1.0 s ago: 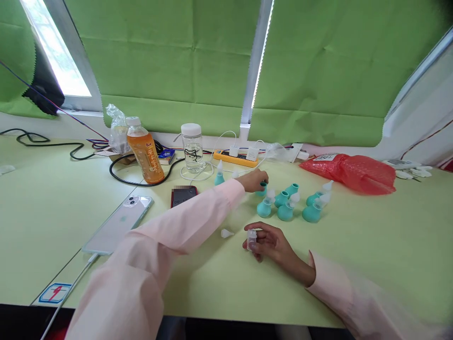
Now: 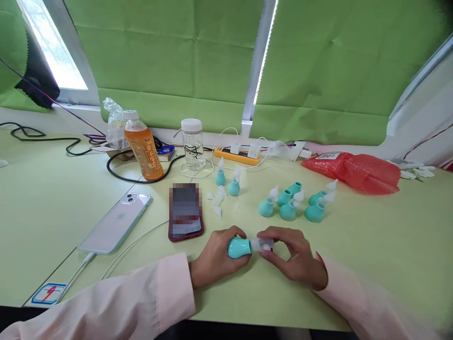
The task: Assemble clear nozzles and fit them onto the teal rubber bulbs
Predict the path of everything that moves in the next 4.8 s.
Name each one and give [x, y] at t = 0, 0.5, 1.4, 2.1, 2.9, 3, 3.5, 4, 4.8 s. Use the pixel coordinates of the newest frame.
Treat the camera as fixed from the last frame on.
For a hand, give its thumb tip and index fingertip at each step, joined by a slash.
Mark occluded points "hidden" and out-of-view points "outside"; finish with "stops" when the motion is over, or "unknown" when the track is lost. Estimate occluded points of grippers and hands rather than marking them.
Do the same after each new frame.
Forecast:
teal rubber bulb: [239, 248] [239, 252] [245, 260] [233, 244] [240, 256] [240, 257] [242, 261] [243, 227] hidden
clear plastic nozzle barrel: [263, 245] [254, 252] [263, 263] [243, 236] [250, 247] [251, 248] [252, 254] [256, 215] hidden
translucent pointed nozzle tip: [218, 212] [218, 212] [218, 212] [261, 228] [260, 244] [260, 245] [261, 252] [265, 208] [243, 179]
left hand: [246, 256]/[246, 245] [239, 255]/[242, 256] [248, 265]/[257, 251] [248, 240]/[249, 244] [255, 254]/[255, 251] [256, 256]/[254, 254] [256, 260]/[254, 257] [241, 239]/[246, 219] [231, 240]/[249, 232]
right hand: [261, 252]/[258, 240] [258, 257]/[245, 247] [247, 215]/[240, 207] [265, 229]/[256, 226] [269, 248]/[264, 255] [269, 250]/[264, 256] [267, 252]/[262, 257] [267, 205]/[263, 210] [243, 184]/[238, 178]

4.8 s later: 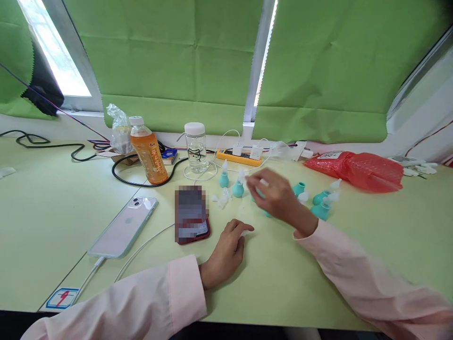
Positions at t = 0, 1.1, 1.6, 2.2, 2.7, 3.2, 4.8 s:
translucent pointed nozzle tip: [248, 180] [263, 179] stops
clear plastic nozzle barrel: [222, 202] [234, 222] [236, 222] [237, 224] [238, 224] [244, 226] hidden
left hand: [238, 241]/[255, 233] [239, 220]/[239, 220] [241, 225]/[239, 217] [244, 228]/[243, 222] [244, 228]/[243, 222] [247, 230]/[245, 224] [233, 252]/[253, 238]
right hand: [249, 186]/[243, 180] [246, 228]/[242, 211] [244, 213]/[238, 216] [248, 223]/[248, 220] [248, 227]/[246, 222] [252, 219]/[249, 218] unknown

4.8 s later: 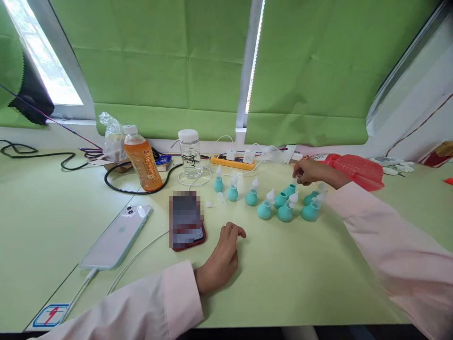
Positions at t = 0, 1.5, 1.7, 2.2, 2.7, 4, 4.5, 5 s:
teal rubber bulb: [290, 190] [288, 163] [260, 200] [241, 230] [241, 242] [242, 246] [235, 244] [217, 222]
clear plastic nozzle barrel: hidden [302, 160] [288, 198] [266, 232] [262, 236] [251, 234] [254, 238] [234, 211]
left hand: [229, 256]/[248, 242] [233, 257]/[248, 240] [249, 253]/[248, 230] [243, 236]/[241, 232] [246, 250]/[244, 232] [249, 247]/[250, 234] [254, 246]/[249, 233] [234, 220]/[230, 215]

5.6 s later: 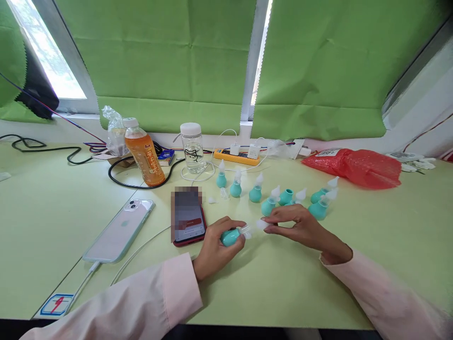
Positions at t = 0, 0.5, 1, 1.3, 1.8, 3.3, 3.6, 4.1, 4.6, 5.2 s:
teal rubber bulb: [229, 237] [236, 246] [236, 247] [237, 246] [273, 198] [285, 187] stops
translucent pointed nozzle tip: [261, 225] [262, 241] [262, 241] [260, 242] [310, 172] [291, 176] stops
clear plastic nozzle barrel: [245, 231] [251, 244] [252, 245] [250, 244] [297, 183] [289, 182] stops
clear plastic nozzle barrel: [224, 194] [224, 194] [224, 194] [224, 194] [224, 194] hidden [235, 217] [243, 221] [252, 225] [252, 223]
left hand: [244, 235]/[247, 228] [254, 243]/[254, 244] [254, 246]/[255, 245] [253, 248]/[254, 245] [237, 234]/[243, 212] [249, 257]/[256, 258] [242, 243]/[248, 242] [236, 230]/[243, 211] [237, 216]/[242, 215] [236, 219]/[240, 215]
right hand: [266, 231]/[261, 227] [269, 245]/[265, 249] [270, 247]/[262, 248] [266, 247]/[260, 251] [317, 167]/[315, 173] [220, 205]/[215, 204] [235, 221]/[228, 216] [253, 228]/[246, 224] [255, 228]/[250, 225] [254, 228]/[253, 227]

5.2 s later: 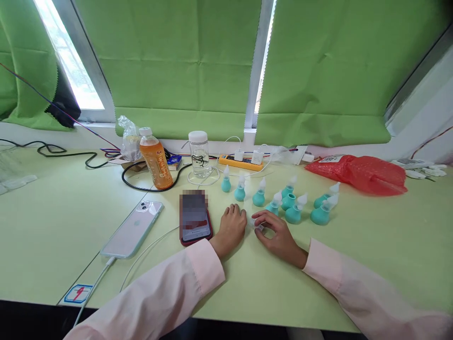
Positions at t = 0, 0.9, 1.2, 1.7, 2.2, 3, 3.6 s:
left hand: [240, 221]/[244, 217] [249, 222]/[251, 218] [252, 223]/[249, 213] [253, 223]/[249, 212] [252, 224]/[249, 208] [245, 230]/[248, 213] [246, 232]/[251, 215]
right hand: [258, 230]/[256, 228] [256, 227]/[256, 221] stops

